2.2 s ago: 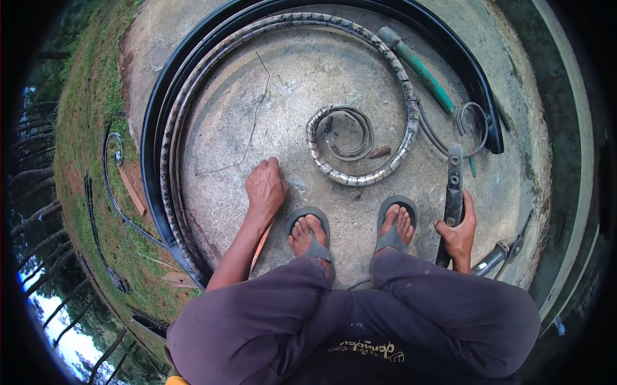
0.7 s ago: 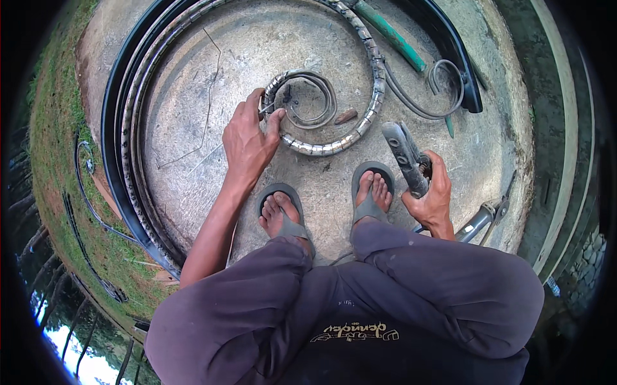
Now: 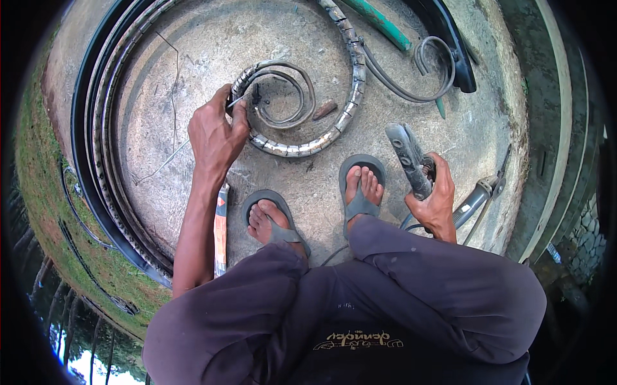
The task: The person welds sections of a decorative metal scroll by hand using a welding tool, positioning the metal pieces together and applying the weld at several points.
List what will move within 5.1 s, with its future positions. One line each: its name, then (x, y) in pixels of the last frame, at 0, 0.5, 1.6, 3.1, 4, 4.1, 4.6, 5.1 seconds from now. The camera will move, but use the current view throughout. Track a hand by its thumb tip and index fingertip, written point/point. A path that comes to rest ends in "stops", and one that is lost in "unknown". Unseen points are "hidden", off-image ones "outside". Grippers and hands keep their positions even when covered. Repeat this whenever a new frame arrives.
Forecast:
welding electrode holder: (412, 166) (413, 153) (404, 154) (404, 155) (398, 162) (388, 163) (372, 182) (368, 184)
straight welding rod: (191, 141) (190, 148) (210, 189) (184, 193) (191, 190) (194, 191) (222, 181) (242, 172)
metal scroll with black curved frame: (237, 93) (233, 95) (232, 115) stops
left hand: (240, 102)/(229, 86) (236, 106)/(222, 94) (277, 158)/(247, 132) (259, 170)/(232, 148) (230, 179)/(225, 165) (225, 181)/(226, 165) (263, 175)/(278, 156) (289, 181)/(304, 168)
right hand: (412, 191)/(429, 152) (412, 183)/(434, 150) (405, 172)/(426, 145) (401, 166)/(423, 135) (393, 189)/(387, 159) (386, 191)/(383, 156) (376, 192)/(387, 159) (380, 192)/(381, 160)

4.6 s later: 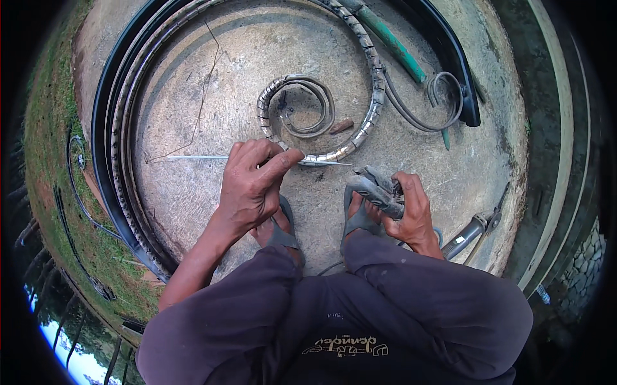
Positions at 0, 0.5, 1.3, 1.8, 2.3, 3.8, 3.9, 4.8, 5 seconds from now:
welding electrode holder: (378, 194) (373, 196) (438, 218) (428, 211) stops
straight welding rod: (251, 159) (263, 163) (504, 134) (512, 166) stops
green-handled hammer: (389, 38) (389, 38) (389, 38) (389, 38) (379, 14) (411, 126) (411, 118) (432, 133) (435, 139)
metal scroll with black curved frame: (263, 106) (263, 106) (263, 106) (264, 104) (262, 110) (279, 112) (280, 109) (273, 106) (272, 106)
left hand: (279, 172)/(297, 156) (302, 182)/(318, 171) (218, 114)/(201, 94) (265, 119)/(248, 106) (276, 99)/(264, 94) (288, 95)/(281, 86) (287, 95)/(280, 87) (280, 100)/(272, 91) (276, 98)/(268, 89)
right hand: (379, 208)/(393, 176) (382, 209)/(388, 177) (442, 204)/(443, 202) (453, 119)/(463, 103) (405, 41)/(411, 34) (470, 127)/(411, 107) (474, 118)/(413, 97) (491, 150)/(435, 119) (492, 169)/(451, 127)

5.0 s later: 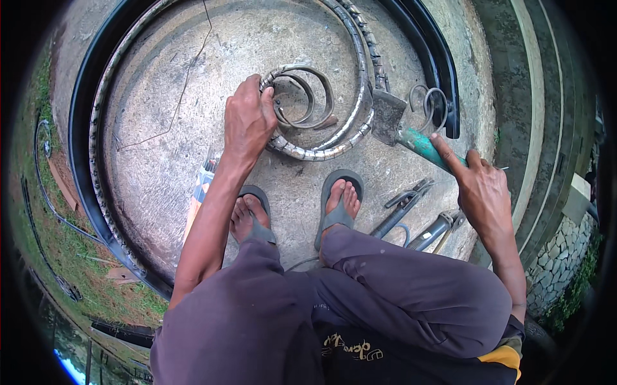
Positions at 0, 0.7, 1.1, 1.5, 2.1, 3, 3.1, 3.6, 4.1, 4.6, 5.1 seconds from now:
green-handled hammer: (421, 144) (405, 176) stops
metal scroll with black curved frame: (265, 96) (262, 100) (260, 102) (255, 103) (255, 100) (245, 100) (247, 99) (255, 104) (267, 107) (258, 101) (251, 101)
left hand: (270, 89)/(262, 79) (252, 102)/(227, 86) (98, 176)/(70, 186) (92, 195)/(85, 206) (92, 199)/(84, 205) (86, 204)/(80, 208) (89, 202)/(82, 206) (92, 202)/(81, 204) (246, 134)/(193, 80) (321, 124)/(277, 65) unknown
right hand: (470, 176)/(438, 136) (458, 110)/(469, 106) (447, 95)/(455, 106) (450, 94)/(457, 105) (446, 93)/(455, 105) (443, 87)/(452, 95) (444, 88)/(454, 94) stops

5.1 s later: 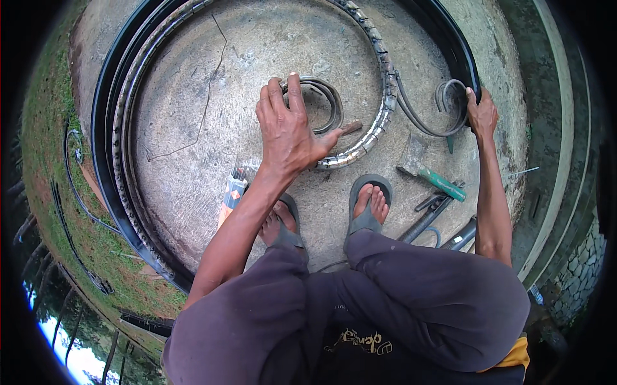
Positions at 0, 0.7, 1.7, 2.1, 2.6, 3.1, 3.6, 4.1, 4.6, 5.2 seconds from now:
welding electrode holder: (428, 216) (428, 216) (428, 216) (428, 216) (428, 216) (428, 216) (428, 221) (490, 224) (388, 199) (505, 284)
straight welding rod: (509, 175) (509, 175) (509, 175) (509, 175) (509, 175) (509, 175) (505, 170) (573, 151) (216, 170) (453, 167)
right hand: (469, 87)/(479, 87) (469, 88)/(480, 87) (470, 88)/(482, 87) (469, 91)/(483, 88) (480, 126)/(495, 119) (452, 217)/(453, 221) (441, 202)/(441, 206) (490, 206)/(502, 213) (385, 191)/(415, 155) (483, 280)/(517, 252)

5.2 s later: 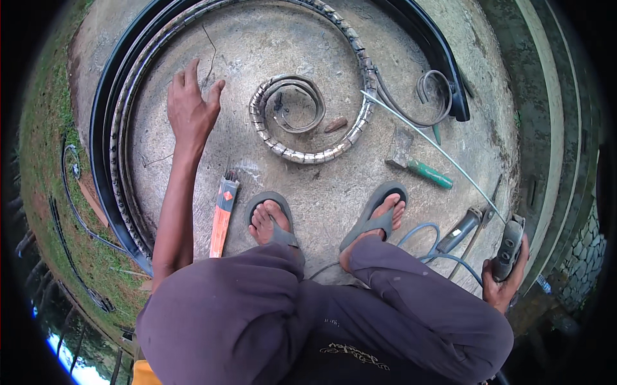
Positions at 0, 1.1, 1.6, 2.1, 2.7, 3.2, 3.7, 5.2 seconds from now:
welding electrode holder: (508, 250) (464, 261) (466, 257) (494, 235) (485, 196) (464, 209) (490, 239) (525, 222)
straight welding rod: (439, 148) (409, 184) (412, 183) (443, 151) (427, 121) (415, 131) (433, 157) (443, 172)
thin bent wire: (198, 96) (312, 131) (311, 128) (313, 129) (318, 133) (308, 132) (251, 107) (294, 141)
left hand: (225, 80)/(202, 58) (298, 146)/(308, 131) (298, 141)/(304, 129) (298, 142)/(306, 130) (304, 146)/(310, 135) (296, 146)/(303, 135) (241, 124)/(232, 107) (291, 152)/(292, 150)
right hand: (486, 265)/(517, 232) (454, 279)/(482, 257) (454, 279)/(482, 256) (478, 260)/(509, 239) (470, 236)/(498, 206) (456, 246)/(482, 221) (482, 262)/(509, 236) (534, 254)/(553, 212)

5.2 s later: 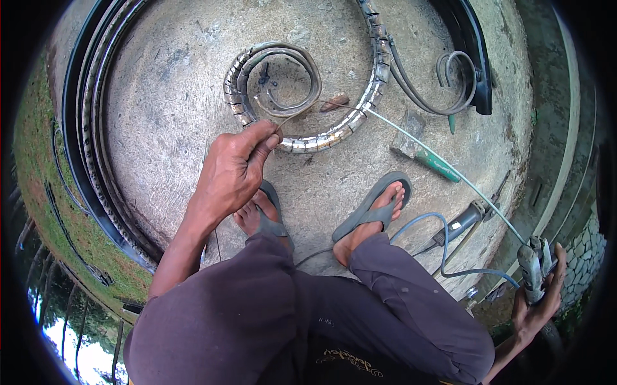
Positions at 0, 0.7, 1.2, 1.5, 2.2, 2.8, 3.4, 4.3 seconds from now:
straight welding rod: (453, 167) (453, 167) (451, 166) (452, 168) (448, 167) (452, 169) (458, 159) (459, 155)

